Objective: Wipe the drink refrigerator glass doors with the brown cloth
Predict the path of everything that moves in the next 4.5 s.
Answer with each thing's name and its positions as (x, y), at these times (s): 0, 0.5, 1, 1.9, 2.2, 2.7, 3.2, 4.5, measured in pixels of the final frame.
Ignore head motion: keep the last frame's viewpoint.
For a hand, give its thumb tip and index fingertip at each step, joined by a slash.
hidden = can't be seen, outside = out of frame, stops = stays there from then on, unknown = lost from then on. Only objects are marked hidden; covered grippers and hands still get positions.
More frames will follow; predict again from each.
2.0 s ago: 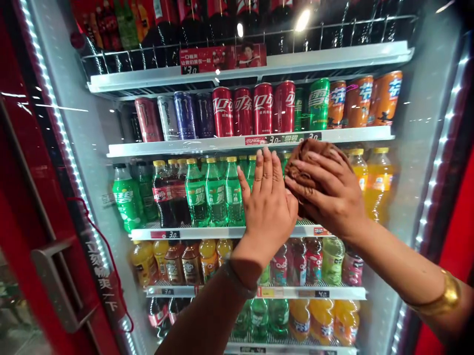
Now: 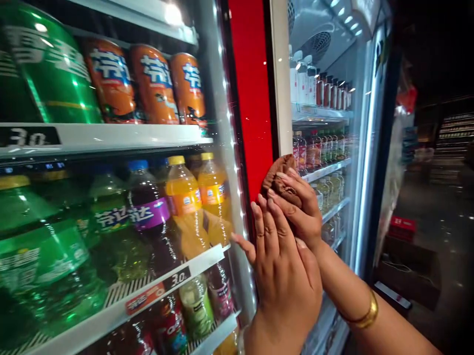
brown cloth: (281, 182) (313, 172) (337, 169) (350, 180) (349, 166) (350, 162) (354, 168) (358, 178)
left hand: (291, 245)/(276, 208) (320, 216)/(316, 190) (355, 197)/(335, 175) (352, 194)/(338, 174) (348, 193)/(338, 174) (346, 189)/(340, 172) (349, 192)/(349, 175) (355, 191)/(351, 176)
right hand: (273, 206)/(274, 195) (304, 192)/(314, 177) (330, 187)/(335, 173) (338, 191)/(344, 179) (338, 176)/(344, 165) (344, 174)/(346, 167) (347, 178)/(351, 171) (354, 187)/(354, 183)

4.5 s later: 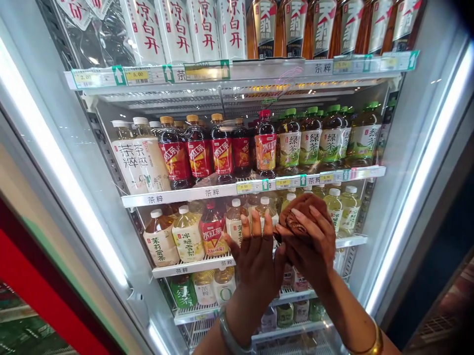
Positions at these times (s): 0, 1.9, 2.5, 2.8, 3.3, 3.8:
brown cloth: (302, 221) (375, 231) (375, 248) (349, 241) (340, 246) (315, 253)
left hand: (280, 244)/(269, 216) (321, 259)/(319, 234) (322, 263)/(325, 240) (321, 265)/(325, 241) (313, 283)/(312, 254) (284, 285)/(283, 257)
right hand: (286, 235)/(281, 229) (357, 234)/(363, 222) (356, 250)/(362, 235) (329, 251)/(327, 238) (319, 263)/(315, 246) (301, 267)/(296, 249)

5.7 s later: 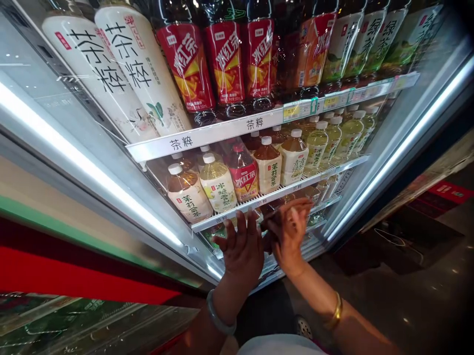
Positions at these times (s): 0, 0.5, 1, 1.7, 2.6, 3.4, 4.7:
brown cloth: (286, 219) (280, 224) (273, 233) (269, 233) (292, 226) (318, 204) (350, 191)
left hand: (256, 233)/(252, 215) (249, 241)/(242, 224) (243, 250)/(236, 234) (253, 254)/(248, 240) (269, 247)/(269, 231) (295, 237)/(297, 219) (323, 218)/(336, 198)
right hand: (276, 225)/(271, 218) (269, 232)/(266, 224) (262, 242)/(254, 236) (264, 246)/(253, 238) (283, 236)/(280, 224) (308, 218)/(307, 204) (335, 205)/(343, 190)

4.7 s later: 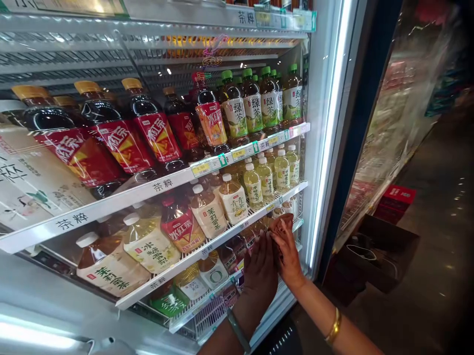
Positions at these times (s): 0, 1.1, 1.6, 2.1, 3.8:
brown cloth: (281, 229) (300, 202) (305, 192) (303, 190) (313, 166)
left hand: (268, 260)/(271, 238) (296, 226)/(296, 208) (296, 223)/(300, 203) (295, 216)/(300, 194) (305, 181)/(305, 160)
right hand: (275, 244)/(272, 230) (297, 215)/(296, 200) (297, 212)/(294, 199) (292, 209)/(298, 192) (302, 177)/(305, 165)

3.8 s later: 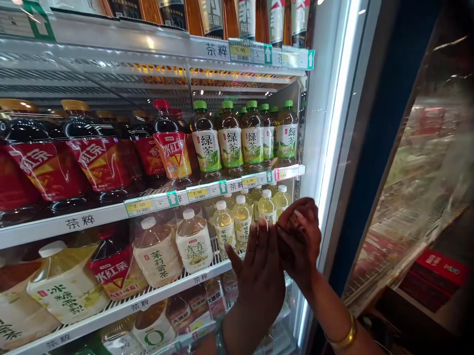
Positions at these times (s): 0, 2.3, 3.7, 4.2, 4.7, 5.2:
brown cloth: (296, 227) (282, 256) (207, 288) (181, 302) (119, 337) outside
left hand: (272, 255)/(273, 228) (249, 274)/(249, 247) (166, 313)/(153, 277) (109, 341)/(83, 306) outside/(12, 344) outside
right hand: (280, 238)/(286, 224) (263, 264)/(265, 251) (190, 297)/(182, 290) (160, 314)/(151, 311) outside outside

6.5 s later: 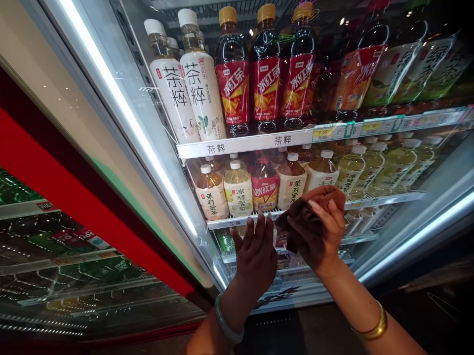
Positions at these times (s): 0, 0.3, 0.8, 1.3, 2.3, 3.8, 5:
brown cloth: (309, 219) (294, 237) (305, 240) (318, 239) (358, 239) (368, 239) hidden
left hand: (266, 244)/(271, 221) (269, 251)/(270, 231) (280, 258)/(281, 239) (292, 259)/(294, 239) (327, 251)/(336, 231) (346, 242)/(366, 222) (328, 257)/(342, 248)
right hand: (293, 228)/(288, 223) (283, 241)/(277, 236) (294, 248)/(285, 243) (306, 249)/(302, 241) (341, 244)/(347, 231) (351, 241)/(361, 234) unknown

